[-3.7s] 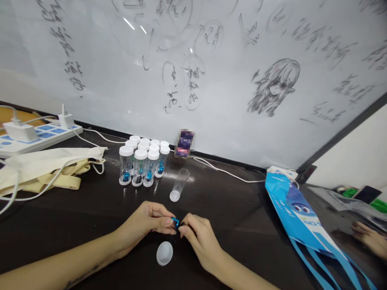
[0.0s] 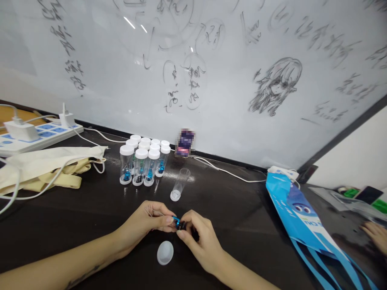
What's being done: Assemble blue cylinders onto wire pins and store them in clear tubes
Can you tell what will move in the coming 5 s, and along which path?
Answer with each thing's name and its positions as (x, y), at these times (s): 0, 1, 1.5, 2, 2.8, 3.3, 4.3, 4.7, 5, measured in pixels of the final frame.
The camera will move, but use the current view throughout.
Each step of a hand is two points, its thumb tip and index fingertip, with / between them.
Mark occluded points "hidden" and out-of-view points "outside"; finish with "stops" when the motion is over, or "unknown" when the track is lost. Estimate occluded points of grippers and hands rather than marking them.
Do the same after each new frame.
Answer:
right hand: (179, 229)/(181, 230) (182, 223)/(182, 237) (178, 228)/(182, 233) (177, 230)/(182, 231) (178, 230)/(183, 234) (178, 231)/(183, 234) (179, 227)/(184, 234) (177, 229)/(182, 233) (178, 229)/(184, 239)

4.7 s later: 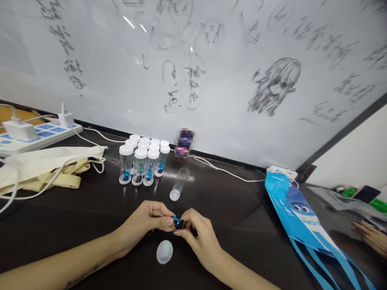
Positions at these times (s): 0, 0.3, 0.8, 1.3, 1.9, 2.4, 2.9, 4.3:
right hand: (176, 228)/(182, 233) (177, 229)/(184, 239) (178, 228)/(181, 230) (178, 227)/(183, 233) (177, 229)/(183, 238) (179, 226)/(184, 238) (176, 228)/(182, 233) (193, 227)/(178, 217)

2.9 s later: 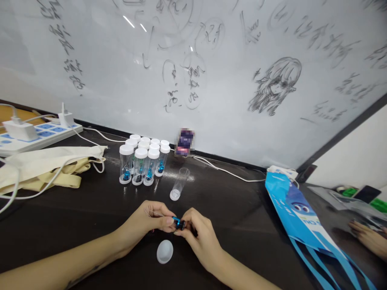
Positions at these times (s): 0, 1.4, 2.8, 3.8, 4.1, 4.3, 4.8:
left hand: (176, 221)/(175, 221) (174, 214)/(175, 215) (174, 214)/(174, 216) (175, 216)/(175, 217) (176, 220)/(176, 220) (177, 222)/(176, 222) (165, 197)/(175, 218)
right hand: (177, 228)/(183, 233) (194, 226)/(179, 217) (193, 225)/(178, 214) (186, 225)/(179, 229) (177, 229)/(180, 228) (178, 229)/(181, 232) (181, 225)/(183, 227)

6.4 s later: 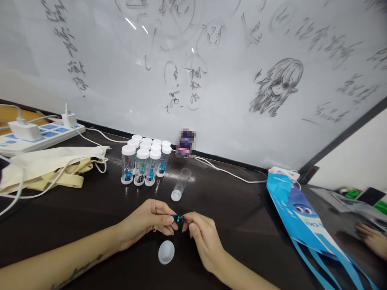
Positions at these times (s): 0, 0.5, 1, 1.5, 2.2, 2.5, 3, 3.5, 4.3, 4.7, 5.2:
right hand: (191, 223)/(181, 226) (192, 224)/(180, 216) stops

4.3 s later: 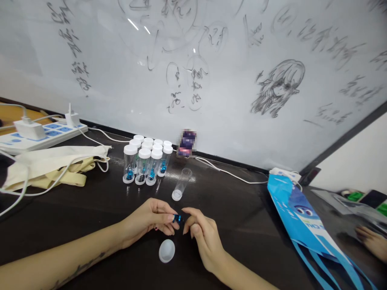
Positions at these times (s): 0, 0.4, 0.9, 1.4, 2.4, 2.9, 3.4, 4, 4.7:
right hand: (194, 225)/(181, 214) (194, 224)/(181, 216) (194, 223)/(182, 215) (193, 223)/(179, 218) (193, 223)/(179, 222) (192, 224)/(180, 212) stops

